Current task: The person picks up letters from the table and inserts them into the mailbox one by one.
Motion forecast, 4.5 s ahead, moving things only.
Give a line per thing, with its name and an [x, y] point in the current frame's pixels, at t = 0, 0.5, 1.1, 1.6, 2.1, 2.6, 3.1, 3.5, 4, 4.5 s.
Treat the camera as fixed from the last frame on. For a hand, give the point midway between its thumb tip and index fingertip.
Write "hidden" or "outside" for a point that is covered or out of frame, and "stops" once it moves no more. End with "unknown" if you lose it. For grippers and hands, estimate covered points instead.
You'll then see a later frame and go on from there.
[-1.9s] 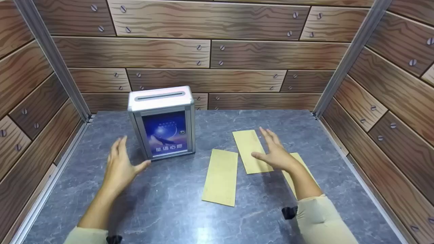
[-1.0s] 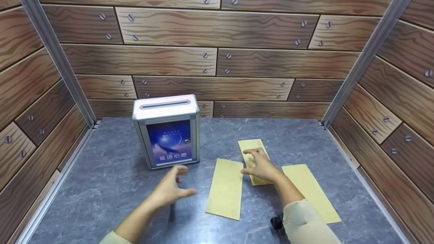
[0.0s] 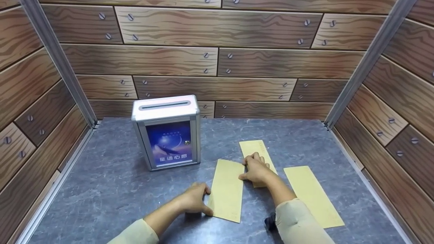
tan paper envelope: [227, 190] [227, 188] [227, 187] [228, 183] [228, 178] [227, 174] [223, 173] [221, 169] [214, 163] [217, 161]
left hand: [218, 205] [218, 206] [218, 206] [218, 203] [218, 195] [219, 190] [213, 156] [212, 145] [205, 141] [203, 147]
right hand: [247, 174] [246, 173] [247, 164] [249, 160] [251, 155] [250, 148] [246, 146] [245, 142] [238, 144] [239, 142]

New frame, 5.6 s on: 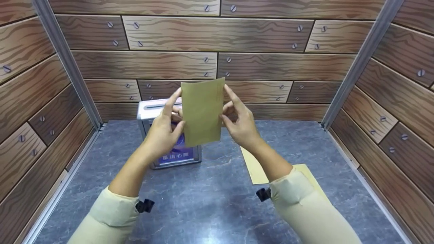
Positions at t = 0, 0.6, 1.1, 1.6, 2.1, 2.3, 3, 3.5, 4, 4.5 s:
tan paper envelope: [202, 113] [185, 86] [174, 82] [169, 83] [169, 85] [169, 86] [169, 94] [171, 98] [172, 103] hidden
left hand: [190, 111] [170, 87] [159, 83] [156, 84] [157, 86] [156, 85] [160, 94] [162, 100] [165, 106] [166, 108]
right hand: [229, 106] [216, 80] [204, 78] [198, 81] [195, 83] [195, 80] [192, 88] [194, 96] [193, 103] [202, 102]

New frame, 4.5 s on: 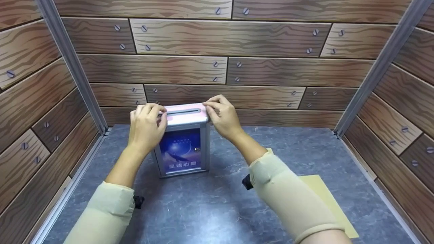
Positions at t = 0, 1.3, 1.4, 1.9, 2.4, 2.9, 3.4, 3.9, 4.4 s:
tan paper envelope: [273, 164] [273, 164] [273, 164] [273, 164] [273, 164] [277, 164] [280, 168] [284, 172] [285, 172]
left hand: [174, 116] [249, 160] [253, 163] [265, 179] [266, 187] [265, 188] stops
right hand: [212, 109] [277, 136] [277, 138] [276, 151] [273, 155] [273, 156] [279, 153] stops

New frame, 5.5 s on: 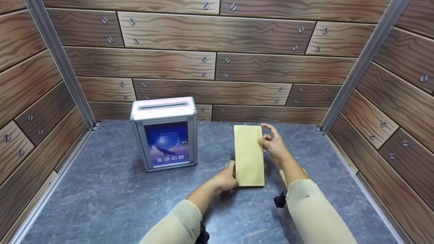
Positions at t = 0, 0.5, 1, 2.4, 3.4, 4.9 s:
tan paper envelope: [249, 155] [245, 150] [241, 149] [228, 153] [217, 140] [174, 94]
left hand: [244, 179] [238, 174] [233, 174] [218, 130] [205, 123] [160, 89]
right hand: [264, 135] [263, 128] [262, 127] [252, 127] [241, 125] [206, 87]

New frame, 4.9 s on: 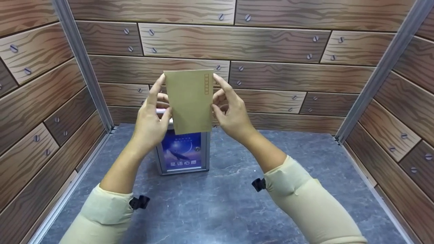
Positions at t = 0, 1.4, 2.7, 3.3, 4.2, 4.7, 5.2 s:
tan paper envelope: [190, 102] [178, 93] [180, 105] hidden hidden hidden hidden
left hand: [176, 97] [167, 91] [173, 108] [172, 113] [208, 124] [239, 149] [270, 181]
right hand: [220, 95] [206, 93] [202, 104] [205, 112] [244, 127] [276, 144] [306, 164]

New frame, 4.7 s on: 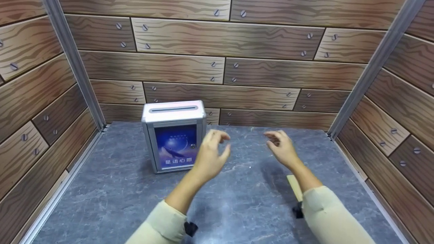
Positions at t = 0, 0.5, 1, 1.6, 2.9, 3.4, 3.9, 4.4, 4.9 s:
tan paper envelope: [296, 187] [296, 187] [296, 187] [296, 187] [327, 205] [326, 204] [332, 201] [329, 202] [315, 202]
left hand: [236, 145] [266, 177] [294, 207] [307, 222] [309, 226] [308, 225] [308, 223] [299, 217] [288, 205]
right hand: [271, 141] [301, 160] [313, 177] [312, 183] [313, 185] [312, 182] [314, 181] [314, 180] [316, 176]

